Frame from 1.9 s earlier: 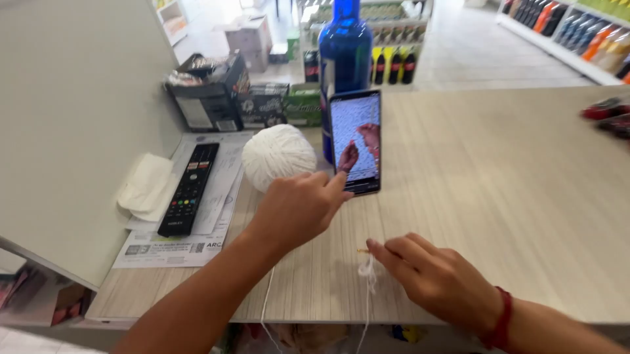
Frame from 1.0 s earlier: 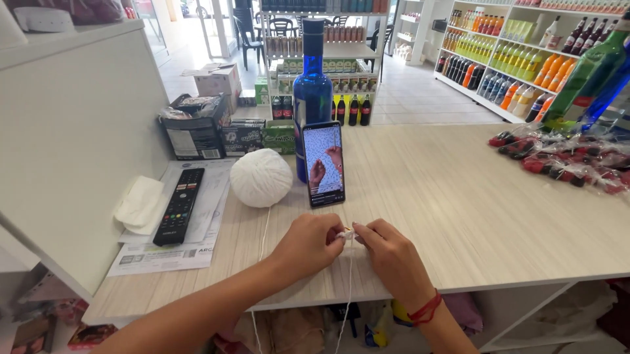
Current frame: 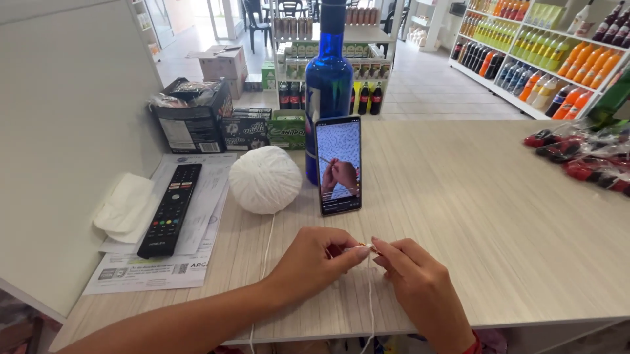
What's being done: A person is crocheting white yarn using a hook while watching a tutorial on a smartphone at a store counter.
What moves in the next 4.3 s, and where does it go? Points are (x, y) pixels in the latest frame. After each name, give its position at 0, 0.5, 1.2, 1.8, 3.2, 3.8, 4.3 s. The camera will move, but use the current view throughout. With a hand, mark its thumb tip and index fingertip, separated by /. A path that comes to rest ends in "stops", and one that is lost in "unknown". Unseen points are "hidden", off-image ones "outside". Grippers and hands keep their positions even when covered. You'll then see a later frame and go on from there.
gold crochet hook: (374, 249) (379, 251) (393, 251) (396, 250) (388, 256) (398, 242) (402, 238)
white crocheted yarn chain: (366, 251) (367, 251) (372, 260) (382, 280) (383, 275) (380, 268) (376, 254)
left hand: (368, 250)/(365, 265) (363, 248)/(361, 263) (368, 253)/(365, 269) (378, 292)/(367, 288) (363, 256)/(380, 257) (372, 276)/(370, 273) (375, 261)/(365, 256)
right hand: (381, 261)/(373, 239) (382, 262)/(376, 241) (404, 258)/(386, 244) (402, 259)/(389, 246) (394, 263)/(378, 253) (403, 251)/(392, 245) (407, 246)/(400, 250)

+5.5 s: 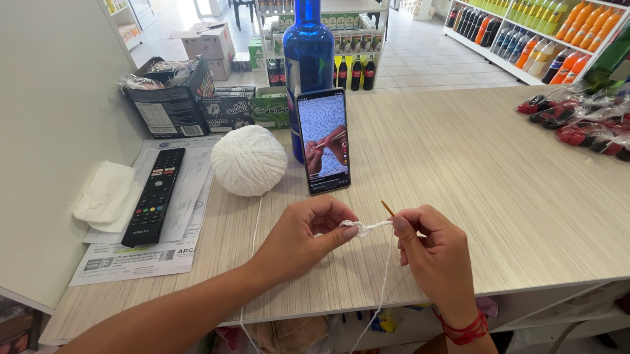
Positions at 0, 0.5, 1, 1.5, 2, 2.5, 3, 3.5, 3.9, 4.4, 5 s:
gold crochet hook: (391, 212) (391, 213) (390, 213) (390, 213) (390, 214) (381, 225) (377, 226) stops
left hand: (359, 230)/(355, 227) (347, 233)/(352, 239) (358, 231)/(351, 224) (360, 235)/(358, 215) (353, 237)/(361, 232) (361, 232)/(337, 230) (363, 239)/(359, 236) stops
right hand: (396, 220)/(392, 228) (396, 222)/(391, 228) (396, 222)/(392, 229) (397, 221)/(392, 231) (396, 222)/(393, 230) (389, 231)/(384, 237) (386, 233)/(381, 235) stops

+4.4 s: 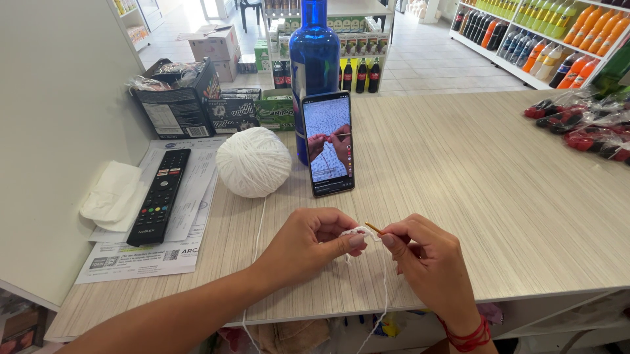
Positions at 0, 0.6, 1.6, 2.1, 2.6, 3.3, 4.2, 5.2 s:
gold crochet hook: (376, 230) (376, 230) (376, 230) (374, 230) (374, 230) (375, 231) (379, 239) (380, 242)
white crocheted yarn chain: (360, 232) (360, 232) (361, 233) (361, 233) (361, 233) (363, 235) (358, 261) (361, 264)
left hand: (365, 240)/(363, 242) (365, 239)/(363, 242) (365, 240)/(364, 243) (365, 240)/(363, 243) (367, 242)/(365, 243) (368, 243)/(367, 243) (286, 217)/(320, 194) (307, 223)/(318, 193)
right hand: (385, 236)/(381, 240) (385, 238)/(380, 241) (384, 239)/(378, 240) (384, 238)/(379, 239) (384, 237)/(378, 240) (384, 237)/(378, 241) (388, 244)/(382, 246) (391, 249)/(383, 250)

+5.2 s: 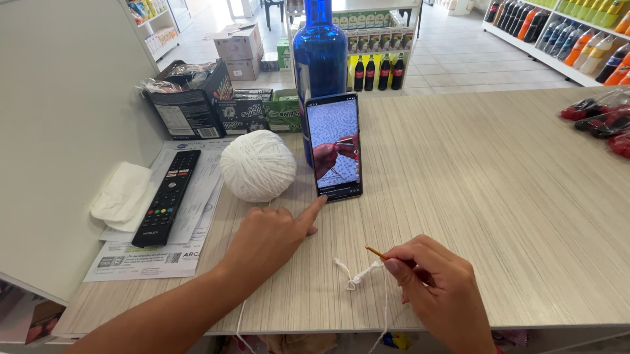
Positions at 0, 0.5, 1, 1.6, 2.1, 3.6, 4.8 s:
left hand: (309, 228)/(321, 198) (311, 230)/(326, 195) (341, 204)/(325, 140) (321, 245)/(331, 217) (319, 231)/(332, 199) (316, 238)/(323, 195) (340, 218)/(328, 165)

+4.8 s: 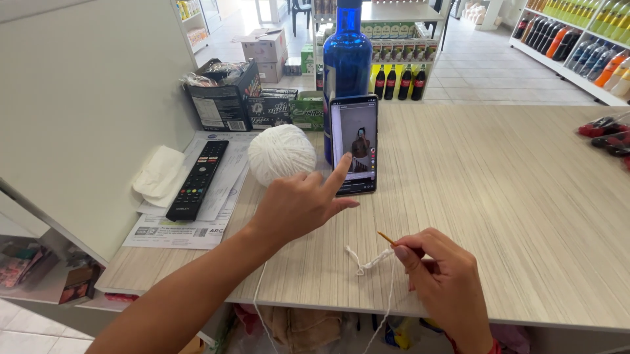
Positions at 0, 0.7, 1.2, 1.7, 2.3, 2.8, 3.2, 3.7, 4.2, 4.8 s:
gold crochet hook: (390, 241) (383, 237) (383, 236) (400, 254) outside outside outside outside (384, 322) (399, 253)
white crocheted yarn chain: (367, 265) (364, 260) (365, 257) (372, 273) outside outside outside outside (342, 331) (373, 273)
left hand: (355, 207)/(348, 158) (335, 218)/(304, 219) (334, 206)/(319, 210) (371, 278)/(367, 280) outside outside outside outside (337, 330)/(326, 326) (367, 283)/(364, 274)
right hand: (401, 249)/(395, 253) (391, 246)/(389, 249) (391, 240)/(393, 244) (405, 268)/(403, 278) outside outside outside outside (390, 338)/(381, 336) (404, 265)/(397, 262)

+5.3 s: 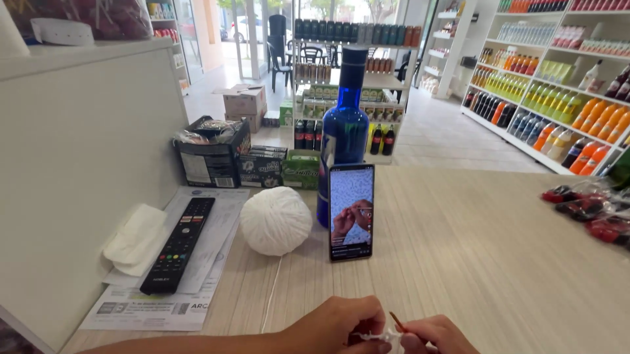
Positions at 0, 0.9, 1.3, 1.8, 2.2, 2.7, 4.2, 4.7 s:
white crocheted yarn chain: (387, 336) (372, 343) (371, 344) (367, 345) stops
left hand: (388, 348)/(372, 334) outside/(363, 345) outside/(366, 348) outside/(361, 347) stops
right hand: (407, 343)/(399, 327) (401, 333)/(394, 330) (399, 333)/(394, 329) stops

